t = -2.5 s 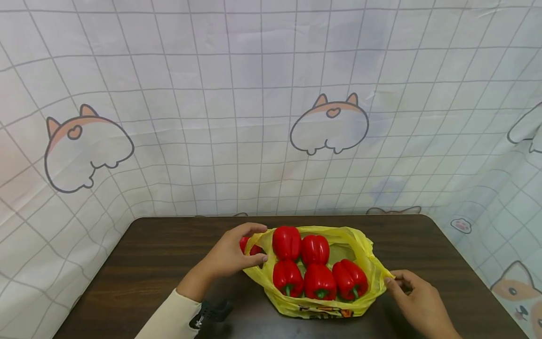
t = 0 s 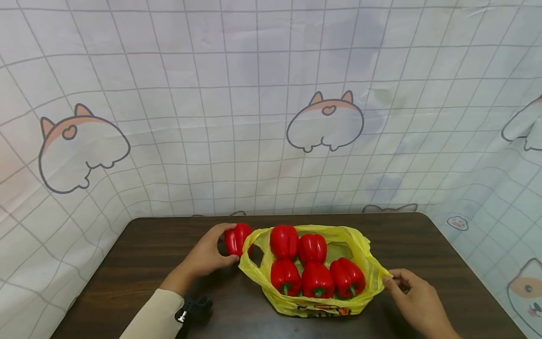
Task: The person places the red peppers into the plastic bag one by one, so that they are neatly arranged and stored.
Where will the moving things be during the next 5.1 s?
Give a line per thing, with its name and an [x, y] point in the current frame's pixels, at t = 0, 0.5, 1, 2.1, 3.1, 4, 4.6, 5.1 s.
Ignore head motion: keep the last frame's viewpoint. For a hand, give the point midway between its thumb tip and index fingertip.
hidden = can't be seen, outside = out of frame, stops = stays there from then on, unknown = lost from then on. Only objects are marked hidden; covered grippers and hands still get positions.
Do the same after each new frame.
red bell pepper: [238, 240] [229, 230] [237, 226] [284, 234] [310, 239] [326, 240] [331, 239] [336, 239]
left hand: [238, 239] [228, 231] [237, 227] [281, 233] [305, 237] [323, 238] [328, 238] [333, 238]

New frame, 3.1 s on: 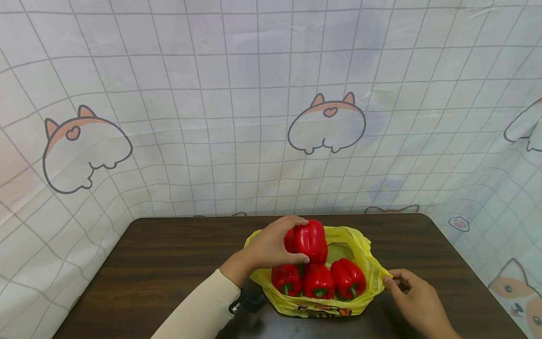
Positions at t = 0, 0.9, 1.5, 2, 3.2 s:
red bell pepper: [311, 240] [327, 241] [332, 241] [337, 241] [343, 244]
left hand: [306, 239] [324, 240] [329, 240] [334, 239] [338, 243]

